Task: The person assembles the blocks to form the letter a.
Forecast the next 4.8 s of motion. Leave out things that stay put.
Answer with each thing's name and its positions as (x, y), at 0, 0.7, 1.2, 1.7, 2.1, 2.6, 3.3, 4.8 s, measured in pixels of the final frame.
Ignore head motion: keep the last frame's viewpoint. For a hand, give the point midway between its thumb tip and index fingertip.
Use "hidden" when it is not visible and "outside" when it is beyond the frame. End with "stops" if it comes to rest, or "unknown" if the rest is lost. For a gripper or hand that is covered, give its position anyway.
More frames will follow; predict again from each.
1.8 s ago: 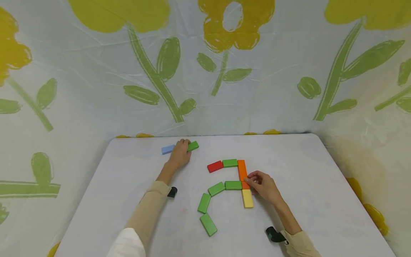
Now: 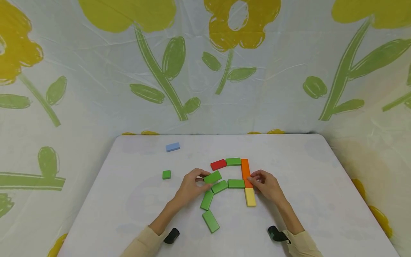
green rectangular block: (213, 177) (223, 199) (229, 212) (229, 223) stops
left hand: (212, 182) (223, 204) (229, 217) (229, 227) (228, 229) (223, 221) (221, 232) (213, 206)

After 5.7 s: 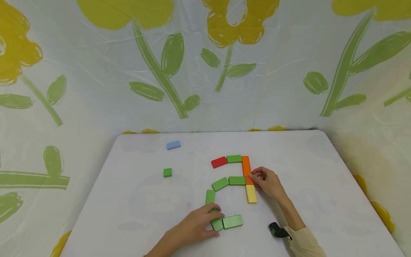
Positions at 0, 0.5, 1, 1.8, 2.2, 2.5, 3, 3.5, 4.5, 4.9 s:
green rectangular block: (232, 221) (236, 222) (238, 222) stops
green rectangular block: (216, 223) (221, 224) (223, 225) (222, 224) (224, 223) (218, 214) (216, 213) (222, 220) (222, 220) (223, 224)
left hand: (223, 228) (229, 229) (233, 230) (230, 229) (232, 228) (243, 228) (244, 228) (226, 207) (221, 199) (218, 197)

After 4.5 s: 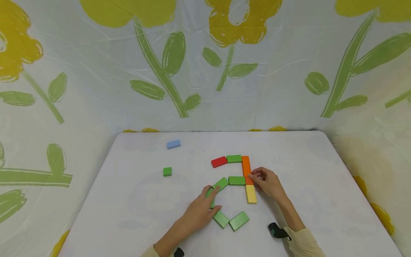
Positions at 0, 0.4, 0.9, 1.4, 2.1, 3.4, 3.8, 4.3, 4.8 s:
green rectangular block: (221, 219) (222, 222) (223, 222) (228, 226) hidden (222, 221) stops
left hand: (221, 198) (218, 196) (229, 215) (237, 228) (249, 227) (213, 190) (214, 193) stops
right hand: (252, 176) (252, 176) (252, 176) (252, 176) (252, 176) (254, 173) (247, 167) (231, 157) (209, 149)

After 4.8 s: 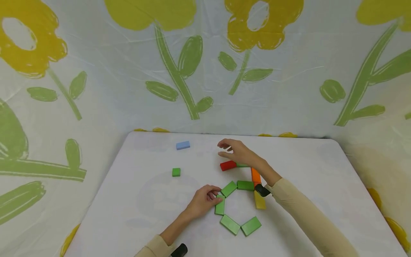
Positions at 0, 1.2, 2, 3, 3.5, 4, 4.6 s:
small green square block: (176, 172) (176, 172) (180, 172) (205, 158) (219, 158) (235, 160) (247, 168)
right hand: (220, 152) (177, 171) (179, 175) (205, 160) (219, 159) (236, 161) (248, 170)

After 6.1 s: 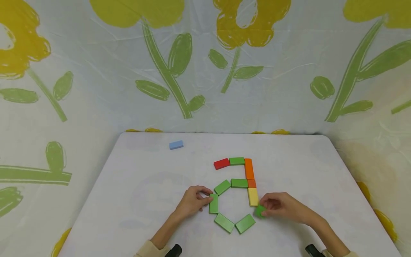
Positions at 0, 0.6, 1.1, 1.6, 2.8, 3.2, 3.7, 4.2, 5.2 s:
right hand: (264, 212) (264, 216) (262, 214) (262, 213) (260, 201) (249, 183) (234, 168) (218, 155) (188, 148)

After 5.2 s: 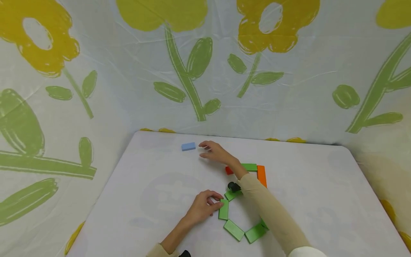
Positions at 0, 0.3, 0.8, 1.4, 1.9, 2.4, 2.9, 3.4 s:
light blue block: (188, 146) (188, 146) (188, 146) (188, 148) (194, 150) (202, 149) (214, 150) (227, 155)
right hand: (201, 151) (196, 148) (191, 145) (191, 148) (196, 150) (205, 149) (217, 151) (232, 156)

